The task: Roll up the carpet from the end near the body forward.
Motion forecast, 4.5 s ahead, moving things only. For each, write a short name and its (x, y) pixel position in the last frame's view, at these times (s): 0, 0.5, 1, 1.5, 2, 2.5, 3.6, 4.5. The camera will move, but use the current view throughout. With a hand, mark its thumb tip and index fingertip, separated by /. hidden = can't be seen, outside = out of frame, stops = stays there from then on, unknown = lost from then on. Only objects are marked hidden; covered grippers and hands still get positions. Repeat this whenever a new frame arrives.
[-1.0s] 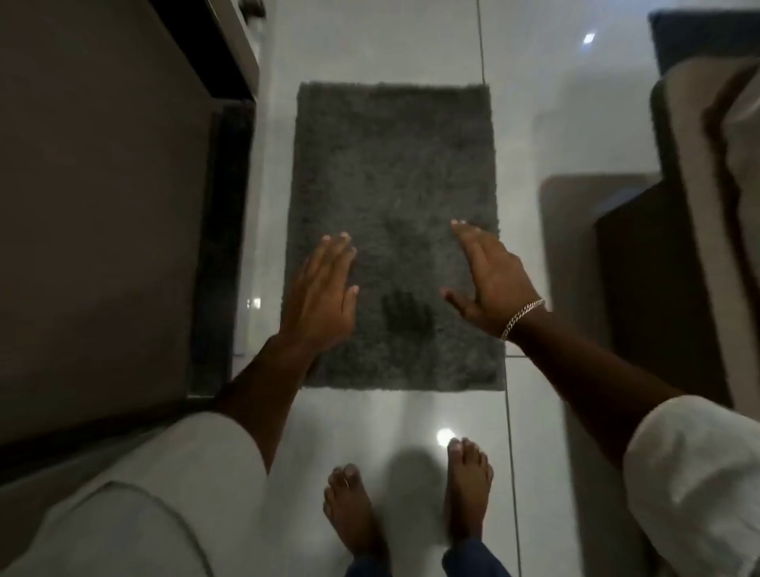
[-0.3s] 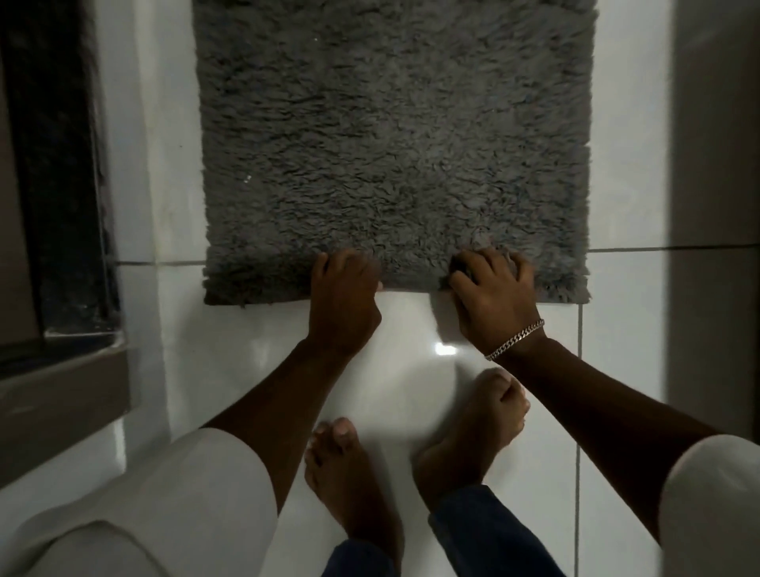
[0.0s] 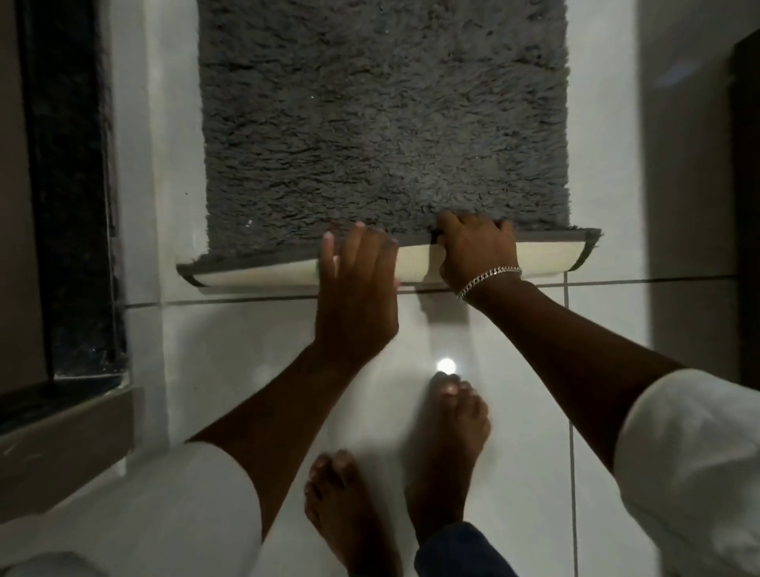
gray shaggy carpet with cream backing: (386, 131) (386, 95) (383, 37) (376, 18) outside outside outside outside
left hand: (389, 286)/(383, 247) (383, 231)/(374, 192) (391, 186)/(355, 139) (368, 143)/(351, 88) (351, 43)/outside (348, 11)/outside outside outside
right hand: (448, 247)/(446, 226) (426, 246)/(426, 201) (423, 161)/(419, 122) (400, 124)/(410, 95) (378, 56)/(395, 31) outside outside outside

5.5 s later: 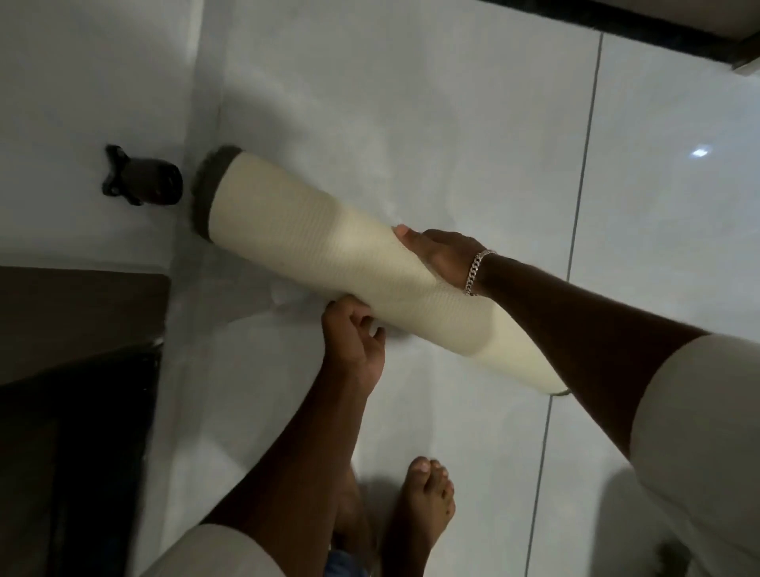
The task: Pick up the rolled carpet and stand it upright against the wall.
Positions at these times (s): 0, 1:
gray shaggy carpet with cream backing: (382, 271) outside
left hand: (370, 309)/(364, 297) outside
right hand: (399, 218)/(407, 255) outside

